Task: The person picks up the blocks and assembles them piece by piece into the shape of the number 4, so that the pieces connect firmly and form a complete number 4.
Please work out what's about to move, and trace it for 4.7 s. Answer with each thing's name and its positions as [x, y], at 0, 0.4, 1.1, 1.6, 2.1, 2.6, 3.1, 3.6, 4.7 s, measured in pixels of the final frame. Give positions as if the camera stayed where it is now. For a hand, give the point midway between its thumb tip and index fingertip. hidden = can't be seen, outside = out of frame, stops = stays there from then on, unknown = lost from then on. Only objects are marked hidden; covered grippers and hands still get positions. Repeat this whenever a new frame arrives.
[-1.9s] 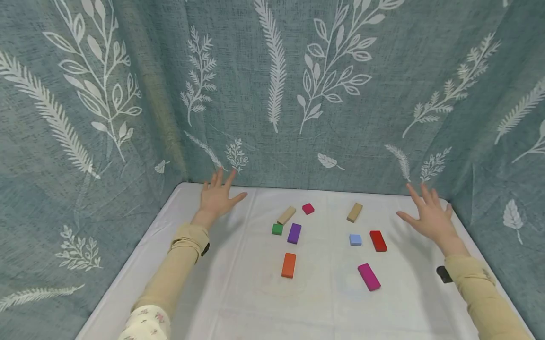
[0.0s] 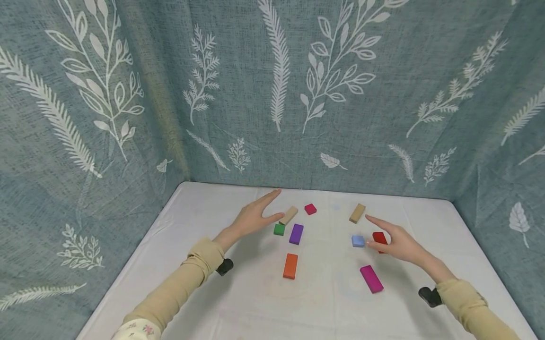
orange rectangular block: [290, 266] [290, 266] [290, 266] [290, 266] [290, 266] [291, 265] [294, 265] [307, 259] [332, 258]
magenta rectangular block: [371, 279] [371, 279] [371, 279] [371, 279] [371, 279] [371, 278] [369, 270] [367, 264] [366, 261]
left hand: [271, 201] [280, 215] [285, 243] [282, 256] [280, 262] [280, 263] [283, 262] [296, 255] [320, 255]
right hand: [353, 229] [349, 238] [347, 257] [350, 266] [354, 273] [354, 274] [353, 266] [352, 262] [350, 259]

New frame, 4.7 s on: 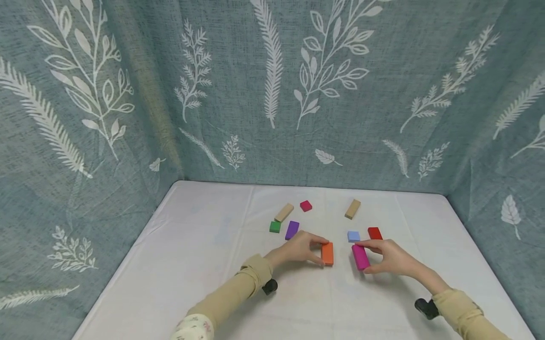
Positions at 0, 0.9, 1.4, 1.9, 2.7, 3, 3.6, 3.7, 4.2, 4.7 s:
magenta rectangular block: [360, 257] [356, 256] [350, 259] [343, 264] [333, 274] [332, 275] stops
right hand: [345, 254] [341, 254] [335, 256] [329, 262] [319, 270] [316, 271] [316, 274] [315, 274] [315, 275] [320, 256]

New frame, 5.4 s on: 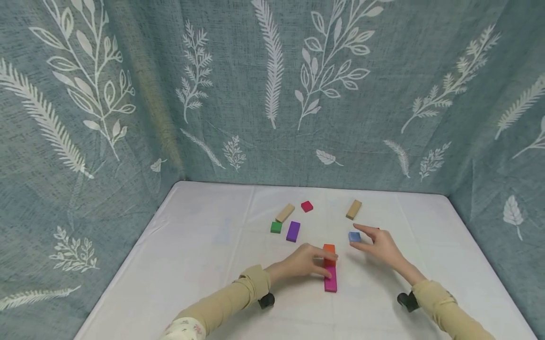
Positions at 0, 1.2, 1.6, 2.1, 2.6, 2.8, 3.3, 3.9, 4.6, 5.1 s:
light blue square block: [354, 237] [354, 237] [354, 237] [354, 237] [354, 237] [354, 237] [351, 236] [341, 228] [334, 220] [331, 230]
right hand: [339, 233] [344, 225] [342, 229] [341, 234] [343, 234] [342, 235] [340, 233] [331, 227] [324, 220] [321, 230]

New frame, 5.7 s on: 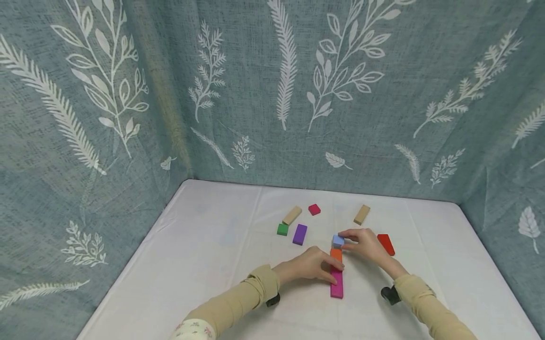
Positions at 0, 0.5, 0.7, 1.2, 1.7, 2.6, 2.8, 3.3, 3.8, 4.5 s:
right hand: [327, 239] [326, 240] [326, 240] [326, 241] [326, 241] [327, 238] [328, 236] [338, 232] [357, 229] [375, 236]

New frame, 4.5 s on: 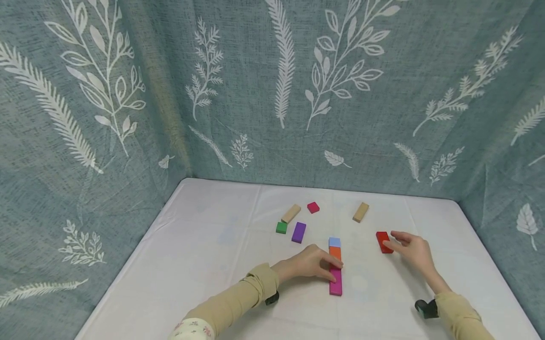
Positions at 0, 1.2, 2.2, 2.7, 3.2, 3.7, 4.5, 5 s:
red rectangular block: [384, 242] [384, 241] [381, 239] [380, 233] [378, 227] [375, 222] [361, 229] [356, 235]
right hand: [374, 235] [370, 241] [370, 238] [369, 232] [368, 226] [365, 221] [351, 228] [345, 233]

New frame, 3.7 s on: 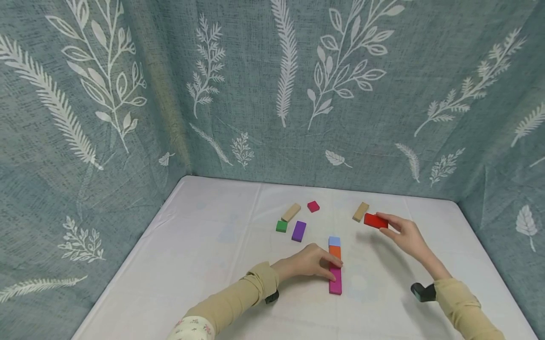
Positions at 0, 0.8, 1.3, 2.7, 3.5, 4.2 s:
red rectangular block: [376, 222] [362, 229] [357, 235] [351, 243] [350, 244] hidden
right hand: [365, 221] [351, 227] [345, 232] [338, 240] [338, 241] unknown

